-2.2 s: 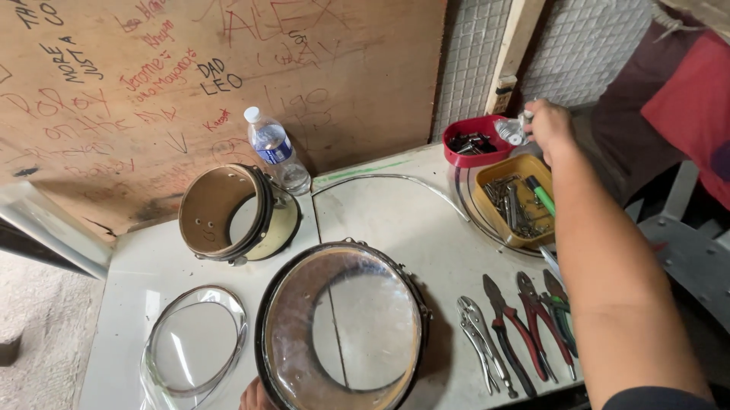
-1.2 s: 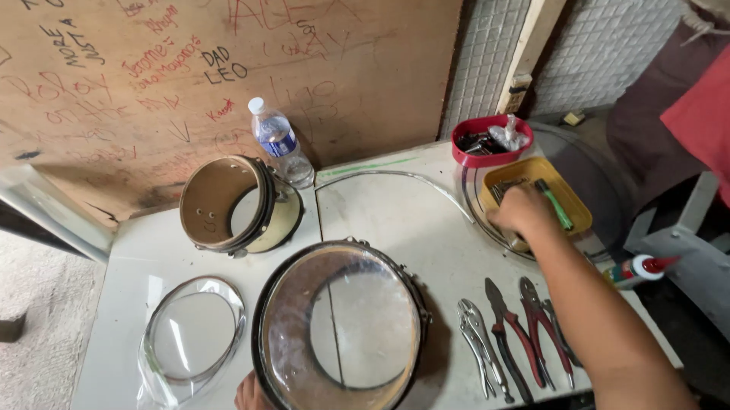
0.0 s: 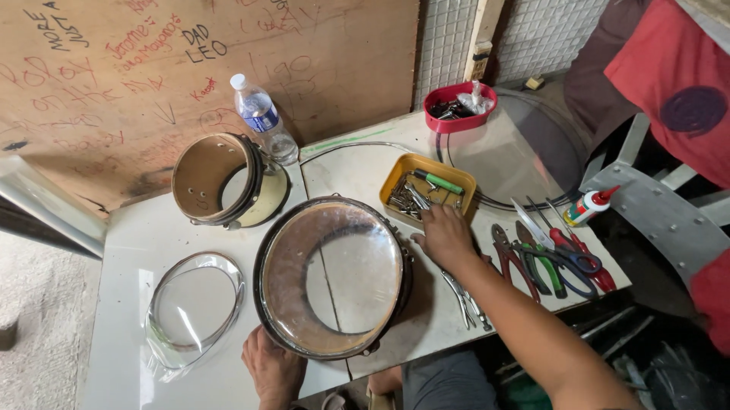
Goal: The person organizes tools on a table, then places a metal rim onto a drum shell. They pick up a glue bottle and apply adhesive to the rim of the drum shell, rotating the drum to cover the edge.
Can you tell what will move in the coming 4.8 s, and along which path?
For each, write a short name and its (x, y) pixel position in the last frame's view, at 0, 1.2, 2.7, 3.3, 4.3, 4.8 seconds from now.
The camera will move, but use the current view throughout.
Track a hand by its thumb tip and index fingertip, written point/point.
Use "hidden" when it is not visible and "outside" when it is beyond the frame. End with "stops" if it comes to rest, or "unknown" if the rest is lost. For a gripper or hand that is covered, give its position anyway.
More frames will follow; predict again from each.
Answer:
left hand: (297, 337)/(279, 325) (283, 335)/(273, 326) (363, 378)/(362, 374) (366, 374)/(369, 369) (367, 389)/(365, 377) (366, 403)/(366, 393)
right hand: (413, 237)/(423, 214) (393, 191)/(399, 192) (407, 358)/(402, 353) (404, 364)/(400, 358) (392, 397)/(397, 369) (404, 363)/(400, 361)

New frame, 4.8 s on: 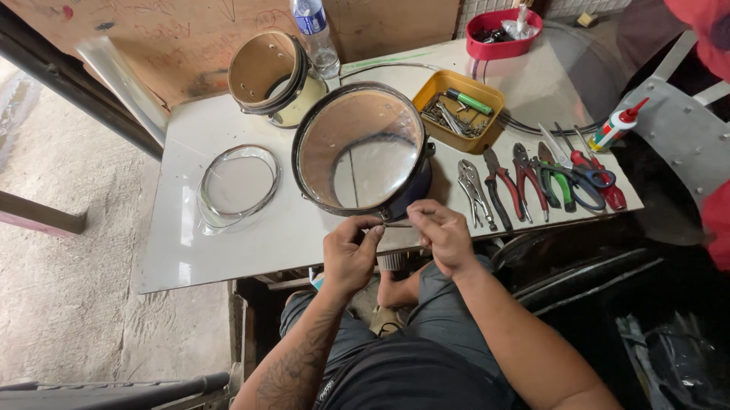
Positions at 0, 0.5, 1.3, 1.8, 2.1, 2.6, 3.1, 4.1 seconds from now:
glue bottle with red nozzle: (616, 129) (616, 129) (616, 129) (616, 129) (616, 129) (616, 129) (621, 123) (376, 267)
thin metal tension rod: (395, 225) (387, 227) (382, 228) (380, 228) hidden hidden hidden hidden
left hand: (377, 225)/(379, 218) (376, 226)/(377, 220) (333, 219)/(334, 218) (364, 217)/(364, 220) (392, 216)/(390, 204) (362, 214)/(362, 201) (355, 216)/(355, 205) (371, 288)/(369, 254)
right hand: (413, 210)/(410, 211) (400, 209)/(399, 212) (398, 222)/(401, 221) (393, 239)/(393, 212) (451, 188)/(455, 181) (560, 88)/(580, 68) (604, 114)/(626, 124) (370, 277)/(381, 257)

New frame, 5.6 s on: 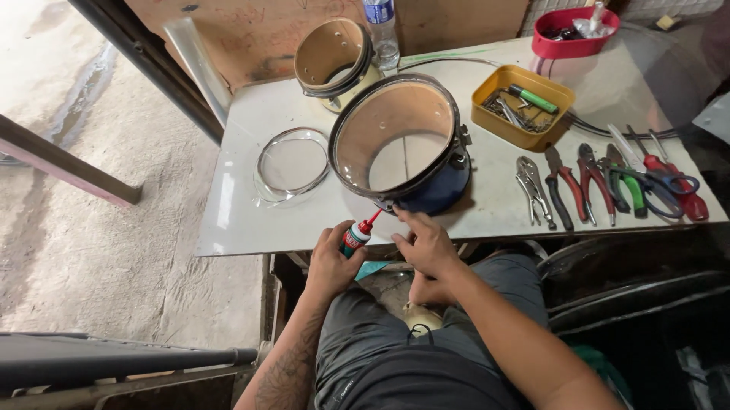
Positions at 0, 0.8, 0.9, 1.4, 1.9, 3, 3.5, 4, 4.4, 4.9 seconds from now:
large blue drum with black rim: (399, 142) (399, 142) (399, 142) (399, 142) (399, 142) (396, 143) (395, 143) (397, 142) (405, 141) (415, 134)
glue bottle with red nozzle: (357, 235) (353, 221) (353, 221) (354, 217) (354, 216) (358, 235) (356, 229) (358, 226) (334, 233) (330, 233)
left hand: (364, 251)/(353, 222) (348, 238)/(347, 208) (346, 234)/(347, 207) (346, 226)/(348, 205) (347, 224)/(348, 205) (362, 249)/(349, 222) (359, 243)/(348, 216) (359, 241)/(350, 213) (340, 247)/(325, 222) (338, 246)/(322, 222)
right hand: (395, 236)/(395, 209) (434, 226)/(436, 217) (435, 229)/(437, 218) (433, 228)/(439, 219) (435, 227)/(440, 219) (418, 178)/(441, 144) (409, 181)/(435, 146) (395, 182)/(434, 145) (427, 169)/(452, 139) (457, 144)/(461, 101)

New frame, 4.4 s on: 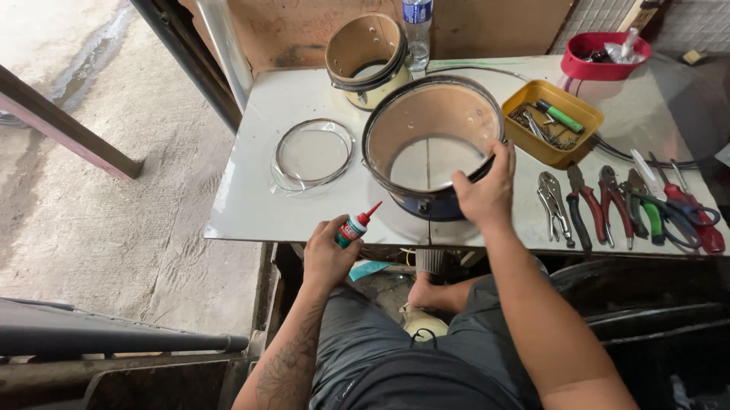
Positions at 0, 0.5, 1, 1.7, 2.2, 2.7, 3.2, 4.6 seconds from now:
glue bottle with red nozzle: (352, 229) (348, 229) (368, 199) (422, 250) (389, 231) (398, 227) (406, 225) (408, 230)
left hand: (360, 244)/(347, 217) (358, 242)/(343, 217) (376, 211)/(366, 190) (425, 269)/(421, 240) (386, 247)/(387, 219) (392, 242)/(396, 215) (395, 238)/(401, 213) (403, 244)/(401, 218)
right hand: (459, 175)/(488, 147) (492, 153)/(499, 111) (506, 118)/(521, 104) (492, 140)/(515, 121) (506, 134)/(506, 104) stops

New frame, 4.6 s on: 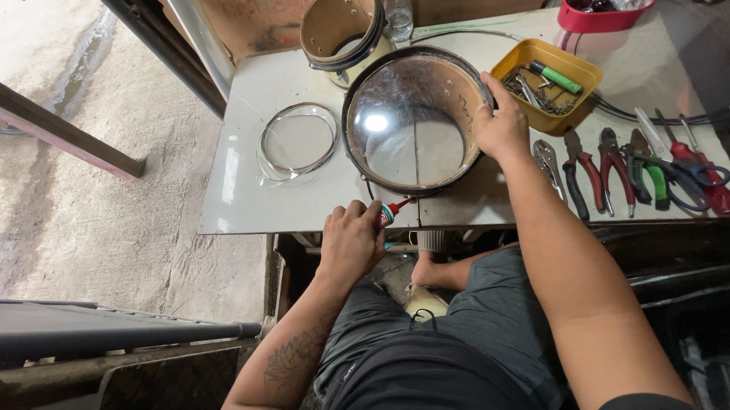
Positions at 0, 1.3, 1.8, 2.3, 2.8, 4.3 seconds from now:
glue bottle with red nozzle: (386, 215) (374, 227) (379, 227) (383, 224) (384, 222) (354, 204)
left hand: (381, 230)/(378, 203) (379, 243)/(365, 214) (386, 242)/(370, 215) (389, 239)/(375, 213) (391, 238)/(376, 213) (352, 222)/(352, 200)
right hand: (486, 106)/(483, 74) (480, 192)/(483, 187) (485, 191)/(485, 187) (490, 190)/(488, 188) (490, 189)/(488, 186) (445, 205)/(447, 193)

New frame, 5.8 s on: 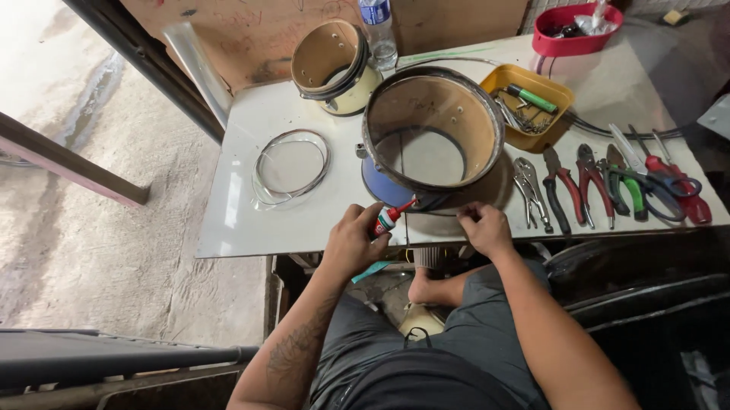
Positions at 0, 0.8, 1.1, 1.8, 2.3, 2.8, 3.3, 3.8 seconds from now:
glue bottle with red nozzle: (386, 220) (387, 213) (389, 211) stops
left hand: (386, 238)/(381, 205) (379, 228)/(383, 205) (380, 222)/(385, 201) (382, 217)/(386, 199) stops
right hand: (457, 213)/(462, 210) (466, 214)/(482, 228) stops

